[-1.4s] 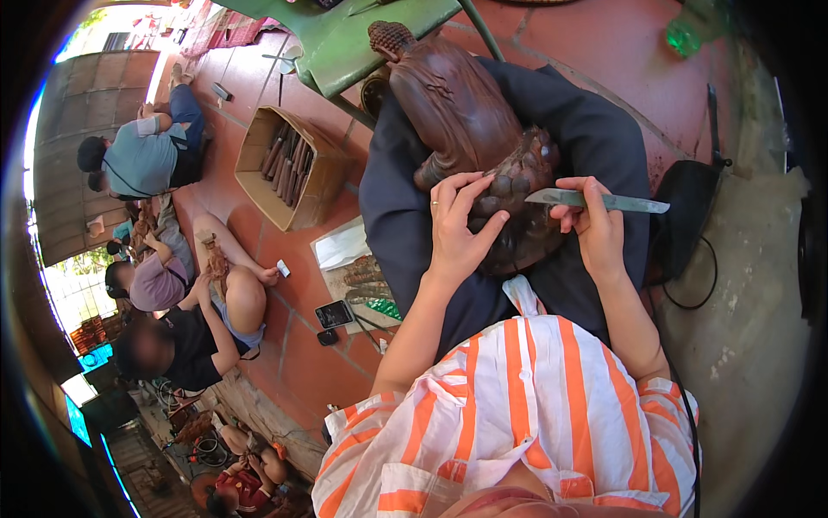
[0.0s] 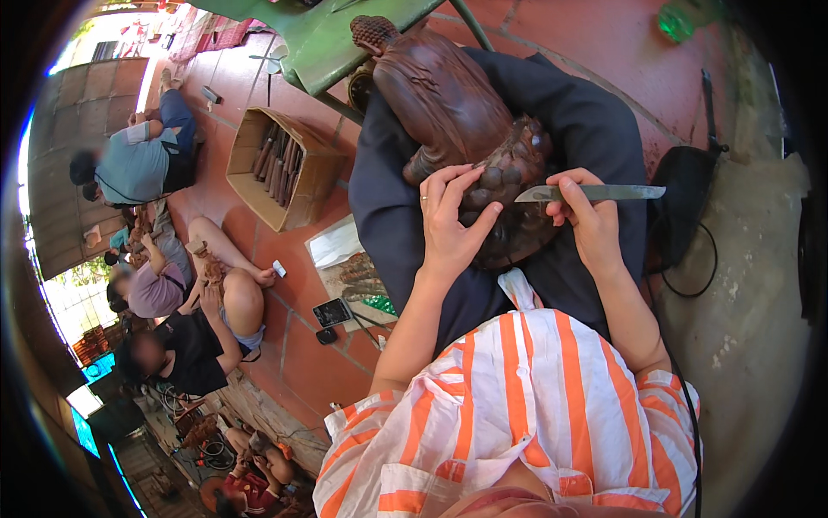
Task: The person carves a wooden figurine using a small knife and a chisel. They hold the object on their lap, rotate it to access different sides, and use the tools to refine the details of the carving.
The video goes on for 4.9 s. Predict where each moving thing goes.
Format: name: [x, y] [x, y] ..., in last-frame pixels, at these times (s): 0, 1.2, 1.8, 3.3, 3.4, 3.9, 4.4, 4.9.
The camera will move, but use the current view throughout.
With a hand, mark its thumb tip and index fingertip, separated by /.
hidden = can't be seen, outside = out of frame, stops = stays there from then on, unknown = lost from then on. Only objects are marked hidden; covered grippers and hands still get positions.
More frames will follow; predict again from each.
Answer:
flat steel carving knife: [590, 193] [584, 184] [512, 244] [585, 216] [581, 209] [587, 222] [596, 224] [599, 206]
left hand: [491, 206]/[480, 172] [481, 210]/[475, 173] [487, 216]/[485, 210] [508, 227]/[495, 231] [497, 220]/[493, 224] [509, 239]/[504, 235] [544, 272]/[525, 213] [558, 284]/[532, 211]
right hand: [565, 178]/[551, 183] [561, 186]/[555, 225] [516, 270]/[518, 286] [535, 221]/[529, 226] [540, 211]/[532, 220] [529, 234]/[534, 236] [533, 203]/[533, 204] [531, 200]/[530, 197]

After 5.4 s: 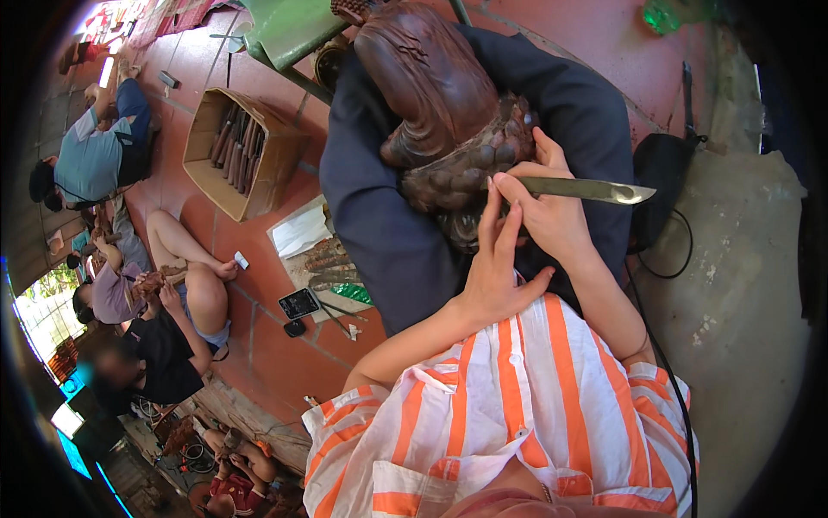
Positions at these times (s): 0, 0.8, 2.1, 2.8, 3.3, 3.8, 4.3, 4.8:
flat steel carving knife: [574, 188] [593, 178] [589, 177] [585, 168] [581, 173] [583, 177] [583, 191] [577, 201]
left hand: [549, 271]/[522, 201] [554, 277]/[536, 192] [549, 270]/[533, 200] [551, 268]/[538, 200] [547, 265]/[539, 204] [542, 263]/[525, 201] stops

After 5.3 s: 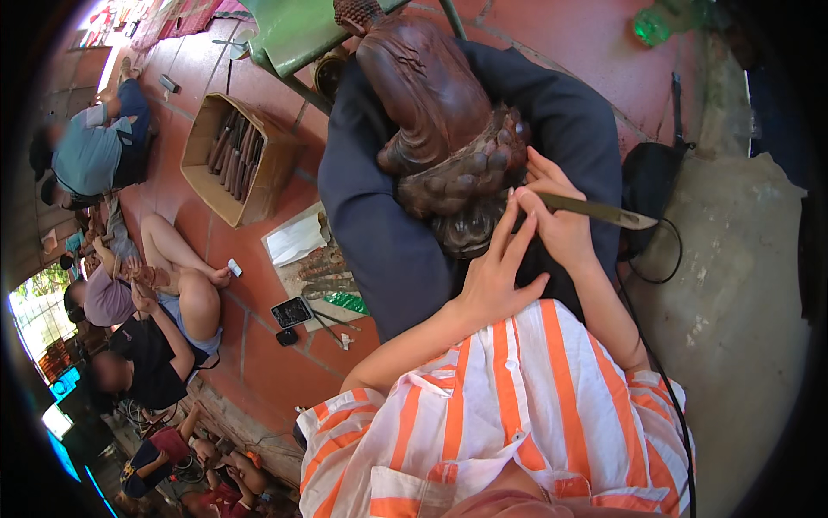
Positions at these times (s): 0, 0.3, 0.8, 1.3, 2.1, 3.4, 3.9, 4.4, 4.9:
dark wooden Buddha statue: [440, 126] [439, 123] [441, 124] [441, 123] [441, 122] [412, 122] [424, 125] [413, 135] [412, 123]
flat steel carving knife: [582, 207] [576, 209] [568, 213] [566, 205] [569, 199] [595, 175] [592, 162] [597, 183] [595, 167]
left hand: [538, 277]/[527, 210] [536, 278]/[522, 207] [534, 274]/[520, 210] [528, 272]/[509, 208] [530, 269]/[516, 204] [363, 7]/outside [391, 13]/[381, 20] [359, 42]/[352, 52] [335, 42]/[316, 59]
right hand: [517, 191]/[512, 184] [514, 192]/[510, 185] [510, 193]/[507, 185] [506, 190]/[503, 185] [509, 190]/[507, 184] [570, 202]/[584, 162] [569, 196]/[575, 161] [590, 177]/[580, 148] [601, 192]/[586, 138]

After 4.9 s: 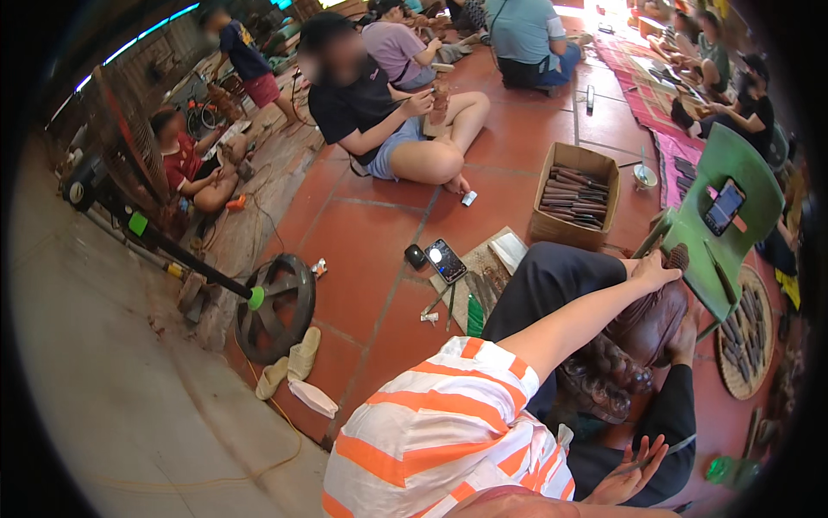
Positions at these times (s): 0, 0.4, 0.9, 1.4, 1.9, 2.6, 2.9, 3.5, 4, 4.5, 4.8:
dark wooden Buddha statue: [630, 339] [631, 349] [626, 343] [622, 344] [616, 335] [602, 326] [600, 325] [629, 350] [622, 363] [635, 368] [632, 368]
flat steel carving knife: [653, 456] [647, 452] [599, 441] [613, 437] [626, 430] [666, 394] [639, 379] [682, 387] [675, 386] [663, 386] [655, 375]
left hand: [678, 274]/[660, 258] [686, 290]/[664, 274] [678, 282]/[672, 282] [679, 273]/[670, 275] [673, 256]/[662, 258] [564, 233]/[567, 244] [572, 238]/[568, 249] [583, 281]/[579, 284] [564, 304]/[567, 313] [572, 357]/[564, 342] [592, 386]/[612, 325]
right hand: [641, 467]/[666, 443] [673, 454]/[664, 443] [604, 430]/[583, 438] [622, 422]/[602, 421] [639, 413]/[617, 414] [666, 377]/[654, 376] [629, 374]/[640, 378] [669, 382]/[680, 376] [658, 389]/[674, 380] [650, 386]/[667, 375] [642, 375]/[661, 364]

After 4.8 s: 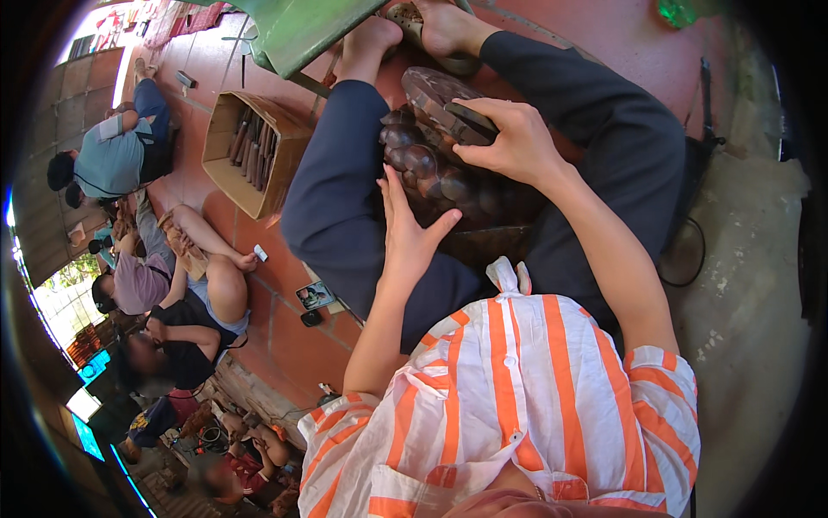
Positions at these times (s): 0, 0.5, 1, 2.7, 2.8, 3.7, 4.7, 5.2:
dark wooden Buddha statue: [450, 153] [433, 148] [437, 140] [437, 124] [437, 124] [441, 121] stops
flat steel carving knife: [474, 119] [570, 69] hidden [541, 176] [538, 176] [548, 155] [551, 151] [546, 164]
left hand: [459, 216]/[383, 170] [437, 197]/[367, 165] [446, 194]/[369, 158] [511, 220]/[480, 154] [511, 221]/[479, 155] [515, 209]/[489, 146] [521, 207]/[496, 147] [512, 209]/[486, 155]
right hand: [464, 144]/[460, 103] [526, 66]/[503, 72] [513, 116]/[518, 122] [502, 157]/[494, 163] [501, 158]/[492, 165] [502, 142]/[498, 144] [504, 139]/[499, 140] [499, 153]/[492, 149]

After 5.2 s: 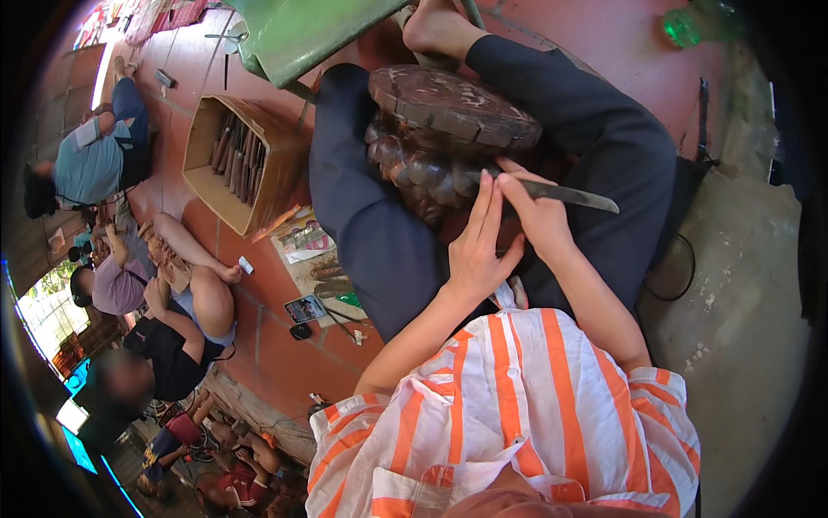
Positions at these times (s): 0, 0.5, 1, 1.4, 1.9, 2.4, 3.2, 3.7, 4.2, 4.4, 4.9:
flat steel carving knife: [552, 192] [552, 194] [548, 197] [549, 190] [549, 179] [541, 194] [548, 174] [547, 170] [543, 173] [544, 167] [542, 159]
left hand: [515, 235]/[494, 183] [517, 242]/[502, 191] [512, 237]/[498, 186] [515, 234]/[498, 181] [516, 229]/[503, 171] [508, 232]/[497, 185] [511, 229]/[497, 175] [515, 227]/[500, 168] [514, 229]/[499, 175] [517, 225]/[500, 167] [518, 229]/[494, 169]
right hand: [506, 179]/[497, 173] [513, 181]/[504, 175] [510, 187]/[501, 184] [510, 179]/[502, 179] [512, 172]/[504, 174] [509, 184]/[498, 174] [506, 168]/[500, 167] [512, 161]/[507, 166] [507, 165]/[502, 166] [510, 162]/[506, 169] [510, 157]/[507, 165]

